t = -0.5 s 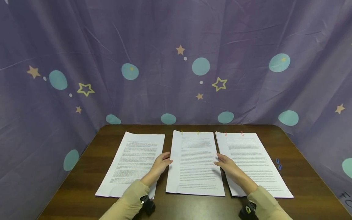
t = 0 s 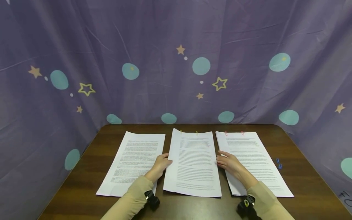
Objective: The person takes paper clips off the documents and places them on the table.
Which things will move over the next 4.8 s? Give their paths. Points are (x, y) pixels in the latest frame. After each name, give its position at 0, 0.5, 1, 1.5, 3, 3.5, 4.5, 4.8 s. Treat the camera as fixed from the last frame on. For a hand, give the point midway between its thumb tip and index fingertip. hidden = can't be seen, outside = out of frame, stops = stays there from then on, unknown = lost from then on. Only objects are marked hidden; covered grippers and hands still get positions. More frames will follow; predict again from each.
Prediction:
yellow paper clip: (196, 133) (199, 127) (201, 119) (199, 116) (202, 117) (203, 117) (207, 114) (213, 114)
yellow paper clip: (181, 131) (183, 123) (181, 118) stops
right hand: (215, 155) (214, 155) (217, 154) (217, 148) (204, 113) (200, 114) (204, 110) (209, 111)

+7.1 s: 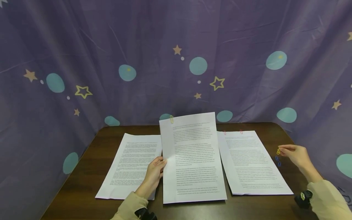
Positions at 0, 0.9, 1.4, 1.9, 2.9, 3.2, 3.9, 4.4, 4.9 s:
yellow paper clip: (279, 151) (283, 158) (282, 158) (279, 158) stops
right hand: (276, 148) (281, 156) (280, 156) (279, 153) (241, 129) (229, 125) (199, 119) (182, 118) (178, 118)

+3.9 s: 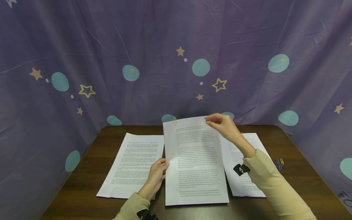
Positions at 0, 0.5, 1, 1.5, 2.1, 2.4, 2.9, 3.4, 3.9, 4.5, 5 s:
white printed document: (194, 160) (196, 161) (198, 162) (199, 163) (200, 164) (201, 164) (199, 162) stops
yellow paper clip: (175, 122) (177, 122) (180, 123) (182, 122) (183, 124) (183, 123) (186, 119) (194, 119) (204, 121) (222, 126) (239, 131)
right hand: (202, 121) (186, 119) (181, 119) (179, 119) (178, 121) (178, 120) (183, 115) (189, 115) (201, 117) (220, 123) (239, 129)

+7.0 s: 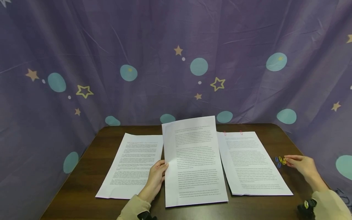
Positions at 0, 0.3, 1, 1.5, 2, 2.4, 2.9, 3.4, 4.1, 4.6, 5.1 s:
right hand: (281, 158) (284, 162) (283, 163) (270, 155) (251, 151) (236, 152) (222, 156) (216, 158) (215, 158) (213, 159) (213, 160)

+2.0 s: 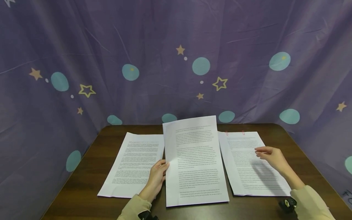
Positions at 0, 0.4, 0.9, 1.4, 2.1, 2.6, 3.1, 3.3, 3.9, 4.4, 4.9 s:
right hand: (253, 151) (238, 152) (224, 156) (217, 158) (216, 158) (215, 159) (214, 160) (214, 160) (212, 161) (212, 161) (219, 158)

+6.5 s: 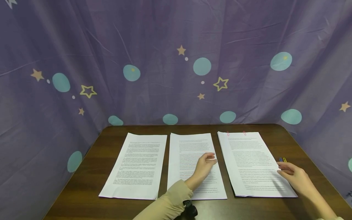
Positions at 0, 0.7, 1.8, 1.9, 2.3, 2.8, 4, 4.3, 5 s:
printed document with red clips: (255, 163) (255, 163) (254, 163) (254, 164) (254, 164) (251, 158) (233, 147) (226, 146) (214, 154)
left hand: (212, 157) (224, 168) (225, 170) (224, 169) (221, 169) (219, 167) (199, 160) (193, 159) (182, 150)
right hand: (273, 167) (279, 175) (281, 176) (281, 176) (279, 174) (274, 172) (257, 159) (250, 158) (238, 163)

